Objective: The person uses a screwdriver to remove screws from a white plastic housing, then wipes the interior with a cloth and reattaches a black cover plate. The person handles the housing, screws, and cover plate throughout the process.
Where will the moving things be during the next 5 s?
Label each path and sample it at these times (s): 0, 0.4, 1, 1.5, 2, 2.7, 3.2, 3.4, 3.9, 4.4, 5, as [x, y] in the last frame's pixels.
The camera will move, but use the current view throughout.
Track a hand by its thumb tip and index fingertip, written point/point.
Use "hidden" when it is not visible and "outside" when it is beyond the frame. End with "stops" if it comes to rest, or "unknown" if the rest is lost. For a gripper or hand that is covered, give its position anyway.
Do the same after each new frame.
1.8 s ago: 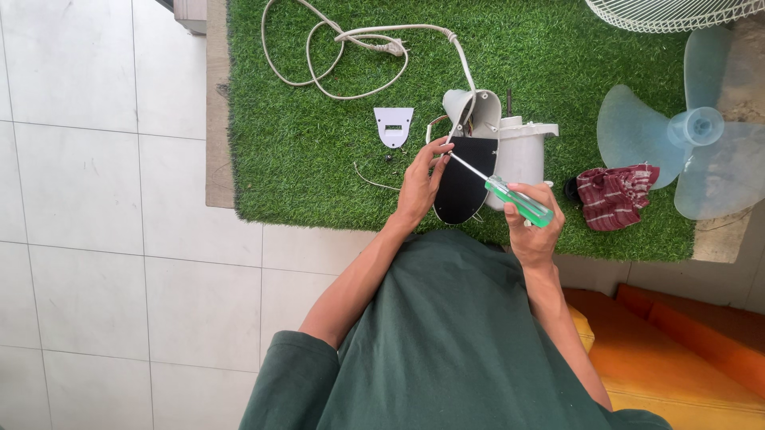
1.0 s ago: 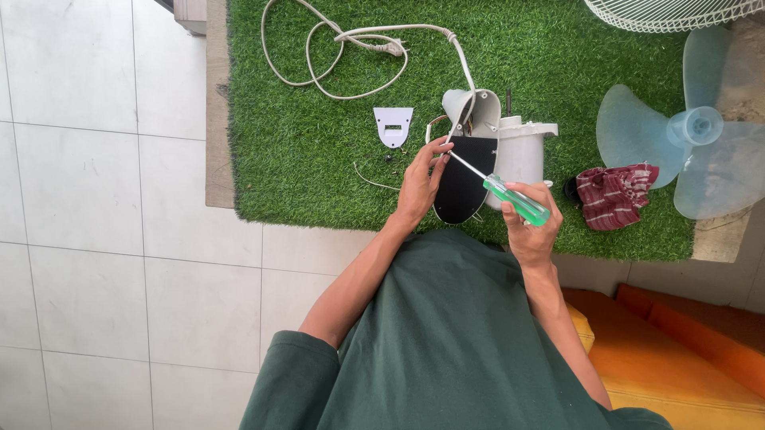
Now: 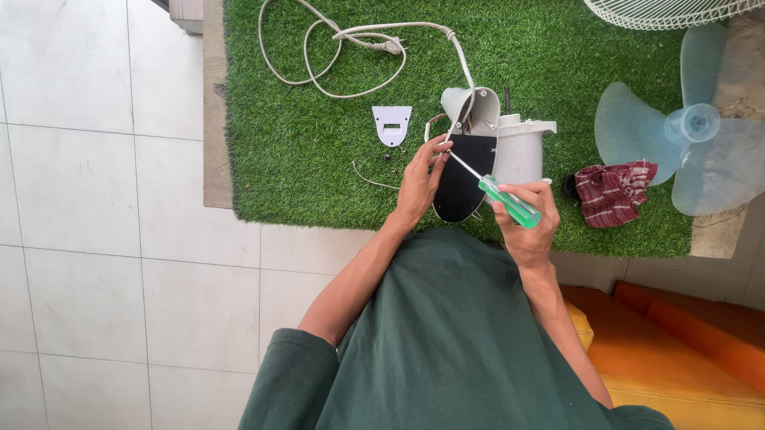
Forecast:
green-handled screwdriver: [496, 191] [482, 194] [486, 191] [482, 181] [484, 182] [486, 178] [483, 184] [484, 185] [484, 183] [479, 186] [481, 190]
right hand: [488, 203]/[505, 185] [468, 205]/[483, 191] [507, 218]/[501, 197] [491, 198]/[486, 180] [508, 205]/[494, 181] [522, 205]/[504, 176] [494, 213]/[507, 191] [491, 216]/[507, 191] [510, 212]/[498, 184] [480, 217]/[484, 189] [489, 223]/[496, 197]

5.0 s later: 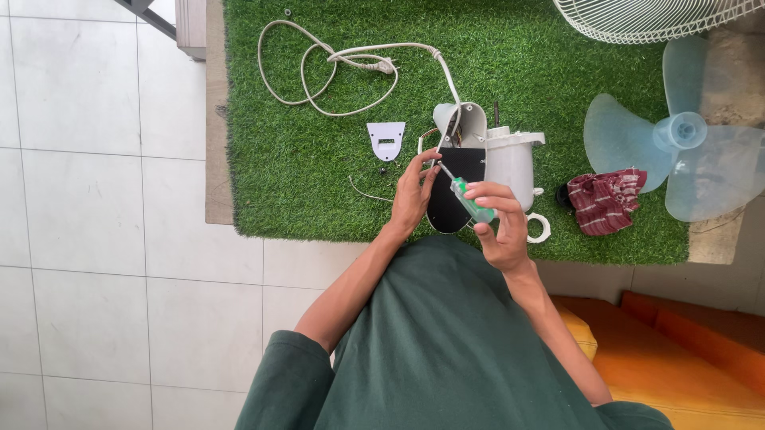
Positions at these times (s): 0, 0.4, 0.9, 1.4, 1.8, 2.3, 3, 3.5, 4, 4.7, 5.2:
right hand: [475, 227]/[480, 201] [459, 228]/[495, 206] [506, 219]/[488, 204] [475, 228]/[498, 205] [493, 231]/[485, 211] [482, 228]/[481, 206] [463, 228]/[472, 210] [489, 222]/[486, 203] [466, 229]/[494, 205] [473, 235]/[485, 205] [497, 227]/[491, 210]

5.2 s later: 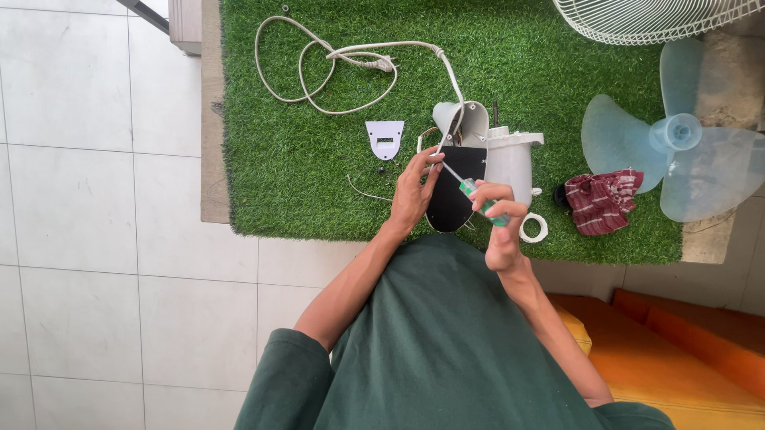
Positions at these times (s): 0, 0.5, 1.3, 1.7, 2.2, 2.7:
right hand: [498, 227]/[492, 209] [481, 221]/[490, 197] [462, 230]/[471, 199] [482, 222]/[477, 203] [474, 224]/[492, 199] [497, 219]/[481, 199]

